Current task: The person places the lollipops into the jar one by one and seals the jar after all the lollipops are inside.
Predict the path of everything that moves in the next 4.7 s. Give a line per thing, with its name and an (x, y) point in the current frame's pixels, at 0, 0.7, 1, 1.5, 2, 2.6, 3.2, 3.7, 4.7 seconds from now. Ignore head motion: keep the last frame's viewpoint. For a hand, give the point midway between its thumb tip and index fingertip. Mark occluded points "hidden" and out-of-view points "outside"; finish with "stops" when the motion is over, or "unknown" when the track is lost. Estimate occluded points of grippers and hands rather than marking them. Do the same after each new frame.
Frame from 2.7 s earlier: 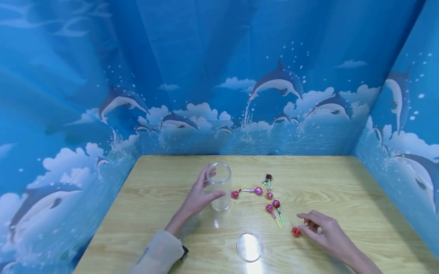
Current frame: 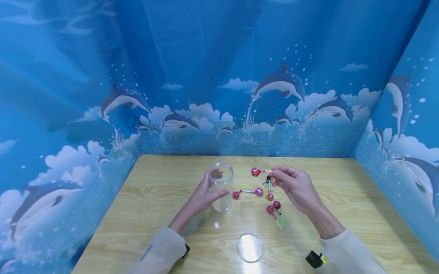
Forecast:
red lollipop with yellow stick: (257, 172) (232, 162) (224, 164) (220, 172) (222, 176) (222, 190) (221, 205) stops
right hand: (272, 172) (246, 157) (237, 158) (223, 161) (219, 166) (225, 163) (275, 181) (285, 205) (282, 220)

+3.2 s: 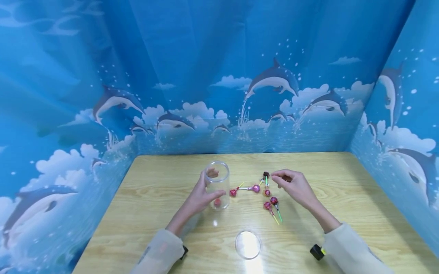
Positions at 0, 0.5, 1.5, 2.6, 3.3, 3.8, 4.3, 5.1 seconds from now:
dark pink lollipop with green stick: (274, 202) (274, 202) (274, 202) (283, 197) (271, 170) (246, 161) (227, 160) (216, 169)
right hand: (271, 177) (281, 201) (278, 216) (294, 193) (282, 165) (258, 155) (237, 152) (221, 158)

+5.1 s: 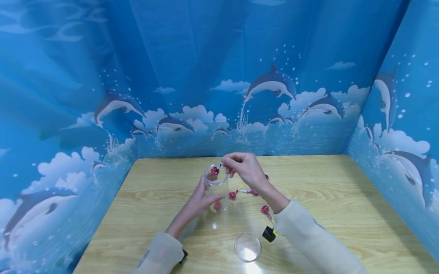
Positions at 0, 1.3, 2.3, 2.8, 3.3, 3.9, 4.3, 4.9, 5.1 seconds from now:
right hand: (220, 161) (242, 164) (276, 190) (277, 208) (274, 219) (270, 223) (273, 223) (276, 215) (278, 207)

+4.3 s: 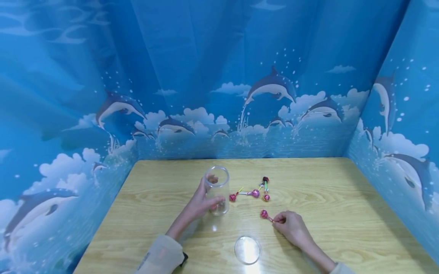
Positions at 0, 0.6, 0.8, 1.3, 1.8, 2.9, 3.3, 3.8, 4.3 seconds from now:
pink lollipop with yellow stick: (265, 215) (267, 211) (267, 207) (270, 191) (256, 175) (217, 166) (217, 174) hidden hidden
right hand: (273, 225) (277, 217) (278, 209) (281, 191) (268, 174) (229, 162) (223, 165) (218, 166) (243, 163)

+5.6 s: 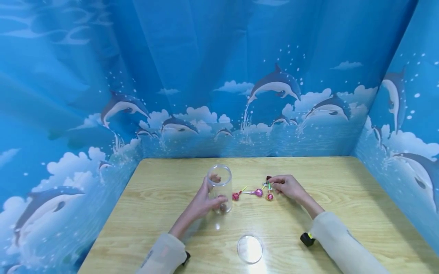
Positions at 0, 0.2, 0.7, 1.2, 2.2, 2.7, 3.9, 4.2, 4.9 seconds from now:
pink and orange lollipop with green stick: (270, 196) (270, 197) (270, 196) (271, 193) (267, 174) (250, 168) (218, 172) (217, 176) hidden
right hand: (270, 184) (269, 186) (274, 191) (280, 193) (280, 172) (263, 168) (228, 165) (222, 167) (221, 164)

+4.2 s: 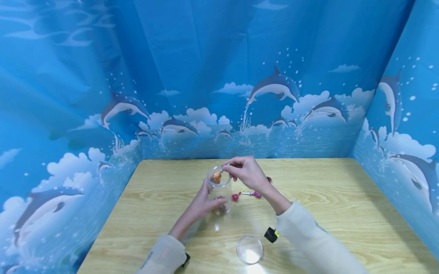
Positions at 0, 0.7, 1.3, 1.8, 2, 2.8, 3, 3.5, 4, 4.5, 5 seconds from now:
dark maroon lollipop: (269, 180) (269, 180) (269, 180) (269, 180) (269, 180) (268, 178) (269, 176) (268, 175) (266, 176) (266, 162) (254, 158)
right hand: (222, 168) (221, 165) (252, 169) (264, 180) (266, 184) (264, 184) (264, 184) (269, 183) (270, 179) (272, 168) (263, 161)

